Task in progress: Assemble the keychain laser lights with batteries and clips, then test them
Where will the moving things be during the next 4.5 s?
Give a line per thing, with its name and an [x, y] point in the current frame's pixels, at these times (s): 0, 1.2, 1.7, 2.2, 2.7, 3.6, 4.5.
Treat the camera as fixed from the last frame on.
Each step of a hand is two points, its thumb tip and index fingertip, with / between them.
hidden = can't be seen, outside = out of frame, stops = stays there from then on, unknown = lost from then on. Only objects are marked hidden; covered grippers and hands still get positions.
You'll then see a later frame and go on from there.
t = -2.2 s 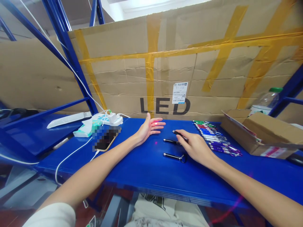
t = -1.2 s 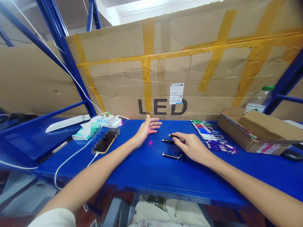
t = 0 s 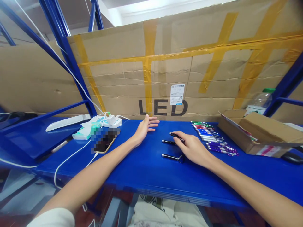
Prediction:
black keychain laser light: [177, 136] [176, 140] [176, 139] [175, 140] [173, 145] [170, 153] [170, 153]
black keychain laser light: [169, 143] [169, 143] [169, 143] [169, 143] [169, 143] [170, 143] [177, 137]
right hand: [174, 137]/[170, 134] [174, 140]/[167, 137] [174, 139]/[168, 136] [173, 140]/[166, 136] [171, 146]/[165, 142] [172, 146]/[166, 142] [172, 137]/[172, 140]

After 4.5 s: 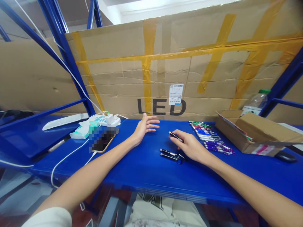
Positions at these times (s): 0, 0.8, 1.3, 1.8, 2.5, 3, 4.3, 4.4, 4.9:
right hand: [170, 136]/[170, 139] [172, 136]/[168, 137] [173, 136]/[169, 134] [173, 137]/[168, 136] [174, 138]/[169, 136] [174, 135]/[169, 132] stops

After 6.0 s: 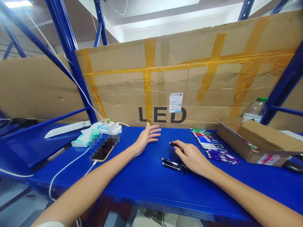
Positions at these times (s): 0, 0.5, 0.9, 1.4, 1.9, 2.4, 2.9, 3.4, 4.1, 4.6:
black keychain laser light: [175, 145] [174, 145] [173, 154] [172, 159] hidden hidden hidden hidden hidden hidden
black keychain laser light: [170, 166] [170, 166] [170, 166] [170, 166] [171, 162] [142, 133] [140, 131] stops
left hand: [149, 122]/[159, 126] [149, 122]/[160, 126] [154, 124]/[162, 129] [170, 149]/[169, 151] [174, 168]/[175, 160] [140, 133]/[142, 131] [136, 131]/[138, 130] stops
right hand: [175, 146]/[170, 145] [174, 147]/[168, 144] [173, 151]/[168, 149] [178, 142]/[170, 142] [180, 140]/[174, 139] [178, 143]/[172, 141] [177, 145]/[172, 144] [174, 148]/[171, 149] [172, 151]/[170, 152] [172, 152]/[170, 152]

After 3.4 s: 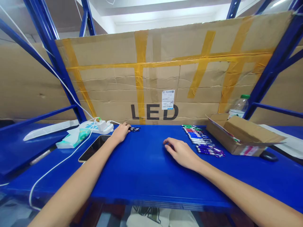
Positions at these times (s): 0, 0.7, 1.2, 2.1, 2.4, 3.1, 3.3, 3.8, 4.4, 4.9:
left hand: [129, 129]/[131, 128] [129, 128]/[131, 128] [128, 128]/[130, 128] [127, 129]/[131, 127] [123, 129]/[130, 123] [142, 133]/[145, 129] [145, 134]/[148, 131] [159, 148]/[158, 145] [159, 154]/[157, 150] [157, 153]/[157, 149]
right hand: [167, 145]/[163, 145] [165, 147]/[163, 148] [165, 148]/[163, 148] [174, 140]/[171, 140] [194, 137]/[188, 135] [197, 140]/[196, 141] [193, 141]/[192, 141] [164, 151]/[163, 150] [163, 159]/[162, 147] [164, 154]/[165, 151]

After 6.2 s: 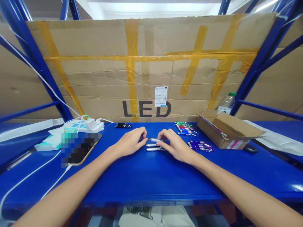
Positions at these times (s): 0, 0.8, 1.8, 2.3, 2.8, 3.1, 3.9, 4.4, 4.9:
silver keychain laser light: [155, 140] [162, 135] [160, 137] [158, 139] [160, 140] [159, 140] [151, 133] [150, 138] [148, 134]
left hand: [146, 138]/[144, 139] [138, 135]/[133, 139] [135, 116]/[141, 124] [126, 113]/[142, 121] [128, 113]/[142, 120] [146, 124]/[147, 131] [149, 131]/[144, 132] [154, 139]/[153, 140] [151, 136]/[153, 134]
right hand: [157, 141]/[159, 141] [160, 137]/[160, 140] [157, 139]/[154, 140] [157, 139]/[154, 143] [158, 140]/[157, 145] [157, 141]/[154, 142] [159, 136]/[158, 140] [160, 134]/[155, 136] [159, 138]/[154, 136]

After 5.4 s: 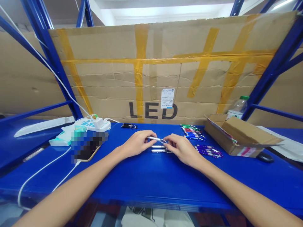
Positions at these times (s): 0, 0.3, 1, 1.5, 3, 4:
silver keychain laser light: [154, 139] [154, 141] [155, 144] [155, 143] [157, 145] [151, 138]
left hand: [156, 141]/[157, 140] [158, 143]/[158, 142] [159, 146]/[157, 145] [159, 145]/[156, 145] [163, 147]/[159, 148] [154, 138]/[152, 138]
right hand: [164, 143]/[163, 144] [166, 144]/[166, 149] [165, 142]/[166, 149] [163, 141]/[159, 143] [166, 140]/[167, 145] [165, 137]/[164, 141]

